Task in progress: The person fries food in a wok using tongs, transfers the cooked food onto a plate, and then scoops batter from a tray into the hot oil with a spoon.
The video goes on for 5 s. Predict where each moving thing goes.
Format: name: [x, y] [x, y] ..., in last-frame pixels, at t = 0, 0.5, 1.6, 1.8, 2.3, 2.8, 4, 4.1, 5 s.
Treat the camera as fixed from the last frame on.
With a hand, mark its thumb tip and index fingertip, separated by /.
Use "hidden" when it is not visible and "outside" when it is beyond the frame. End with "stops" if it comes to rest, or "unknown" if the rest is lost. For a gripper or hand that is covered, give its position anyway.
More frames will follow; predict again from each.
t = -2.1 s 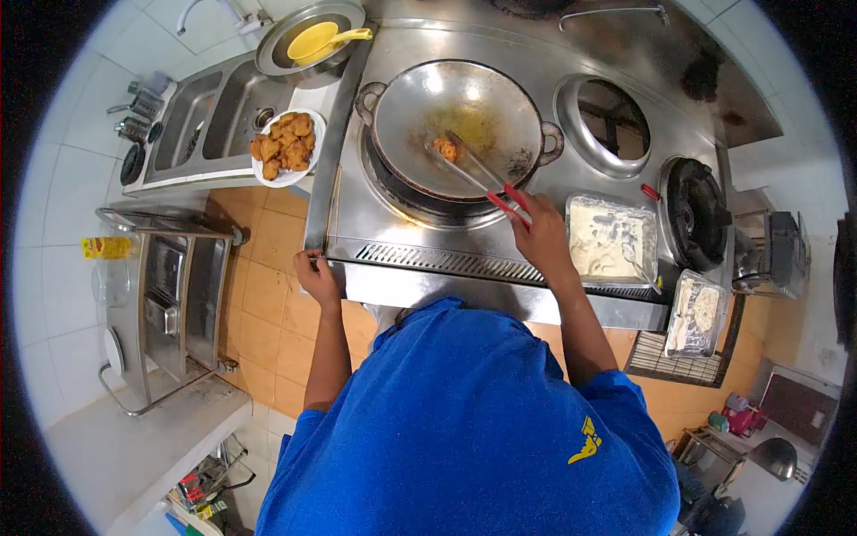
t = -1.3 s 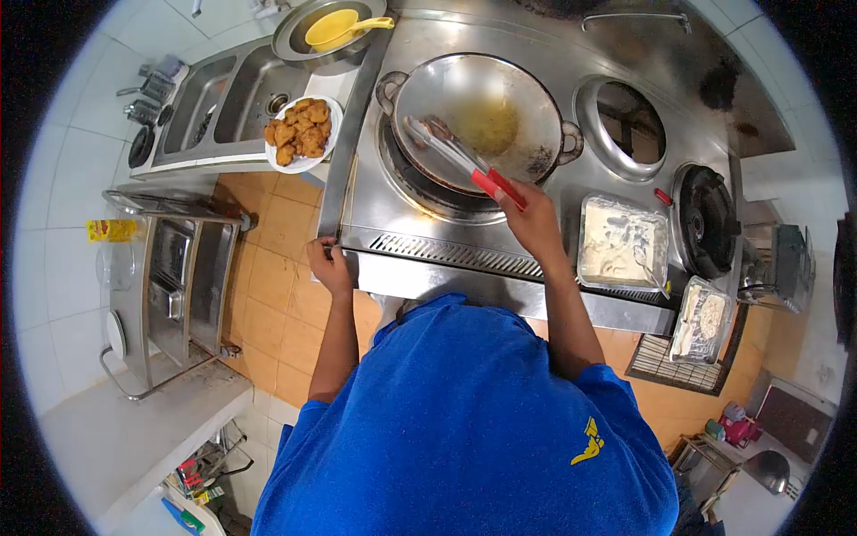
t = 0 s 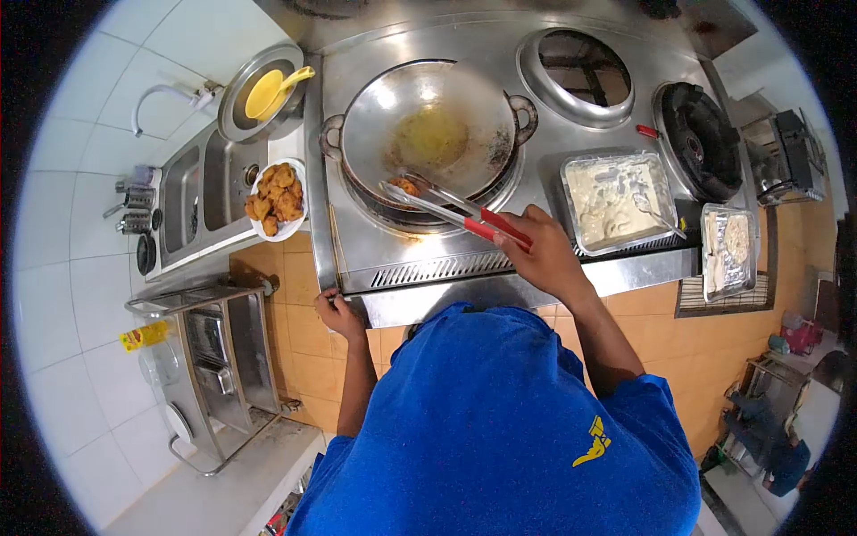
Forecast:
red-handled metal tongs: [458, 212] [418, 183] [452, 217] [435, 202] [410, 185] [450, 215] [429, 180] [434, 176] [299, 214]
golden fried fritter: [407, 186] [377, 160] [402, 189] [391, 181] [366, 163] [400, 190] [360, 169] [359, 165] [240, 200]
left hand: [337, 298]/[336, 294] [337, 299]/[335, 294] [336, 299]/[335, 294] [337, 298]/[334, 294] [337, 298]/[334, 293] [338, 298]/[334, 293] [336, 300]/[331, 294] [335, 301]/[331, 294] [318, 310]/[322, 302]
right hand: [501, 238]/[498, 214] [451, 211]/[456, 192] [497, 247]/[497, 224] [478, 232]/[479, 209] [450, 211]/[452, 192] [497, 244]/[495, 218] [491, 196]/[482, 201] [501, 196]/[490, 202] [346, 231]/[346, 239]

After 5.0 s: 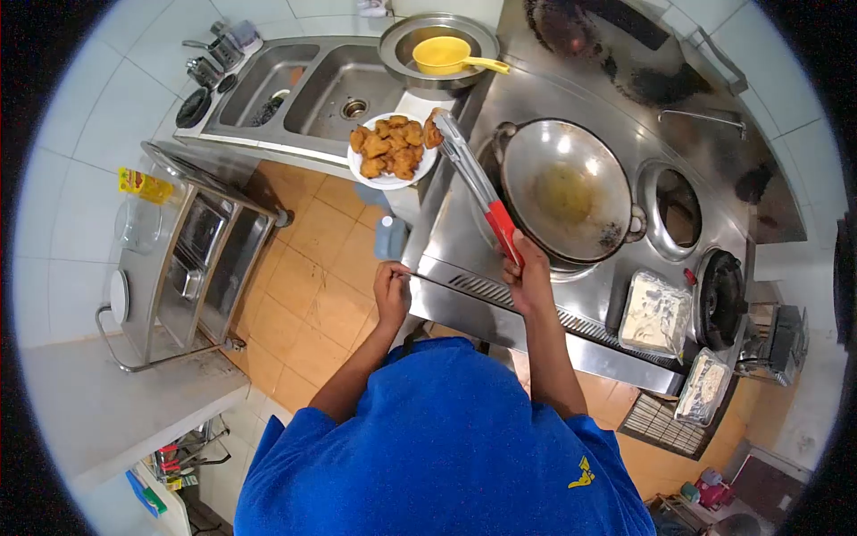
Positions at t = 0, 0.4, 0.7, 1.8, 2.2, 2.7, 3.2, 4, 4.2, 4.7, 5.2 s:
red-handled metal tongs: [479, 186] [400, 144] [381, 138] [386, 139] [486, 289] [680, 285] [734, 309] [688, 323] [658, 320] [688, 408] [688, 408]
golden fried fritter: [434, 130] [397, 130] [387, 121] hidden hidden hidden hidden hidden hidden hidden hidden
large metal tray of batter: [656, 315] [656, 315] [656, 315] [656, 315] [656, 315] [656, 315] [658, 306] [579, 340] [548, 381] [539, 372] [543, 367]
left hand: [397, 277]/[404, 272] [345, 264]/[354, 259] [328, 272]/[334, 265] [341, 259]/[348, 253] [413, 338]/[418, 328] [607, 332]/[597, 327] [634, 321]/[623, 319] [503, 397]/[495, 383] [472, 444]/[467, 434] [493, 449]/[469, 432] [461, 434]/[456, 409]
right hand: [520, 232]/[506, 236] [448, 193]/[450, 189] [427, 181]/[437, 167] [439, 205]/[449, 181] [517, 331]/[491, 307] [633, 347]/[637, 318] [685, 354]/[693, 333] [678, 353]/[688, 340] [663, 342]/[673, 326] [651, 353]/[621, 339] [633, 370]/[621, 352]

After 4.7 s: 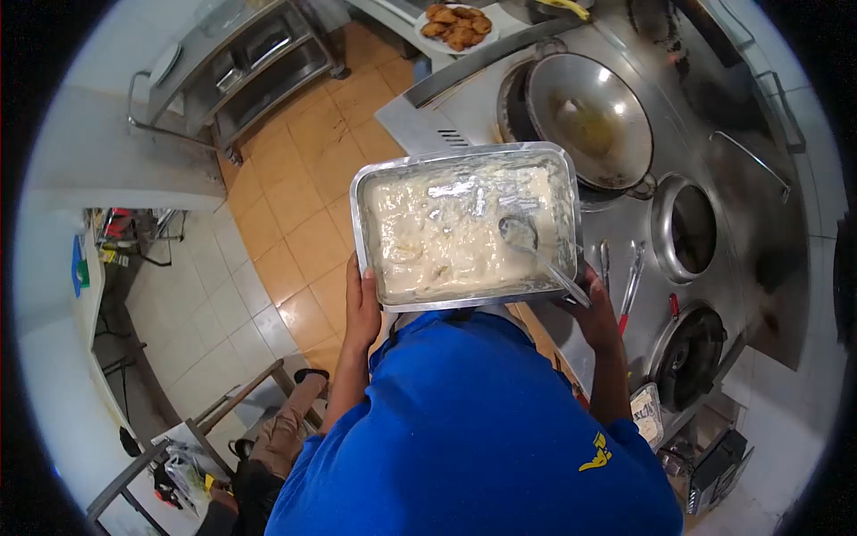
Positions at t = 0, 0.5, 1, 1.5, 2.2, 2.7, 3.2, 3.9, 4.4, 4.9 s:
large metal tray of batter: [466, 225] [472, 222] [469, 205] [469, 201] [468, 206] [467, 199] stops
metal spoon: [545, 263] [545, 263] [555, 243] [535, 245] [491, 256] [514, 231] [494, 233] [512, 245] [535, 237] [538, 223]
left hand: [371, 270]/[362, 245] [353, 237]/[367, 224] [365, 183]/[384, 182] [361, 175]/[384, 175] [359, 181]/[384, 179] [362, 188]/[381, 184] [376, 205]/[392, 200] [378, 218]/[391, 208] [382, 219]/[396, 210] [388, 223]/[396, 213]
right hand: [598, 275]/[571, 257] [570, 291]/[565, 270] [555, 293]/[571, 287] [538, 299]/[539, 264] [548, 287]/[526, 256] [552, 273]/[538, 252] [507, 246]/[492, 247] [522, 254]/[506, 248] [544, 243]/[525, 233] [545, 227]/[527, 218]

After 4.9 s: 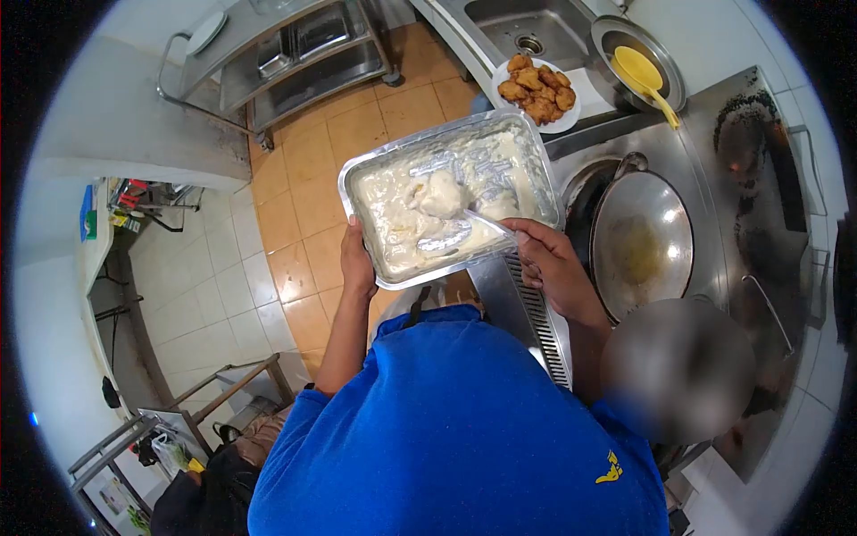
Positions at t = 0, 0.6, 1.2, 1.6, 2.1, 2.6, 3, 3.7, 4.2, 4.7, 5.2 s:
metal spoon: [478, 217] [489, 214] [496, 238] [656, 265] [646, 277] [663, 272] [682, 278] [539, 240] [533, 238] [473, 253] [472, 240]
right hand: [520, 241]/[500, 228] [530, 243]/[511, 226] [523, 265]/[510, 248] [659, 300]/[658, 284] [640, 305]/[652, 287] [655, 308]/[669, 289] [671, 313]/[685, 294] [577, 271]/[569, 250] [563, 265]/[555, 249] [513, 270]/[503, 264] [512, 260]/[498, 249]

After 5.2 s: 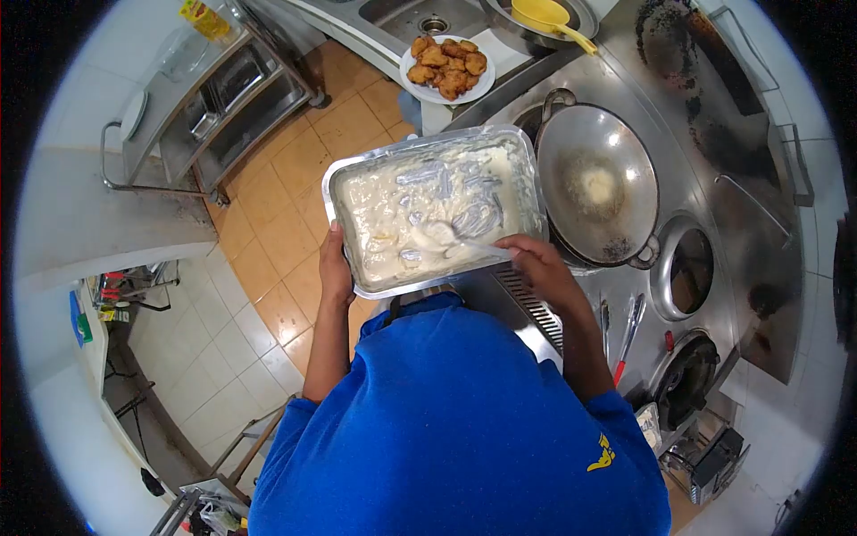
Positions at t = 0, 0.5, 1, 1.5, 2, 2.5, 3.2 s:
metal spoon: [471, 244] [528, 223] [663, 204] [645, 208] [644, 206] [649, 205] [643, 201]
left hand: [334, 223]/[355, 217] [333, 225]/[355, 217] [337, 234]/[358, 220] [338, 240]/[353, 222] unknown
right hand: [511, 251]/[495, 245] [572, 252]/[555, 238] [668, 245]/[668, 229] [647, 238]/[655, 220] stops

